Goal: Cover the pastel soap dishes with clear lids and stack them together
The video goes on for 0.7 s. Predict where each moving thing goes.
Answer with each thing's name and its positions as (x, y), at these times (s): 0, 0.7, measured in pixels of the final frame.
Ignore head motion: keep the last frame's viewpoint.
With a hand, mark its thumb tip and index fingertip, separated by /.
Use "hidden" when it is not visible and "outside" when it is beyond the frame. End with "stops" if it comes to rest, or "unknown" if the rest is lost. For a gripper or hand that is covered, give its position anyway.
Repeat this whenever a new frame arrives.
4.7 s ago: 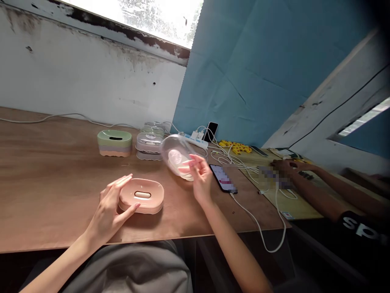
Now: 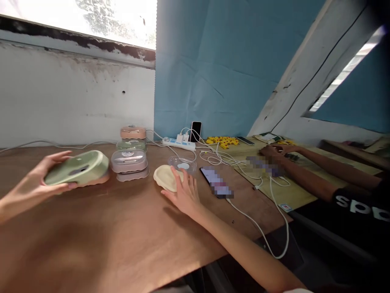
cream soap dish base: (168, 177) (122, 230)
right hand: (162, 189)/(170, 166) (134, 235)/(145, 175)

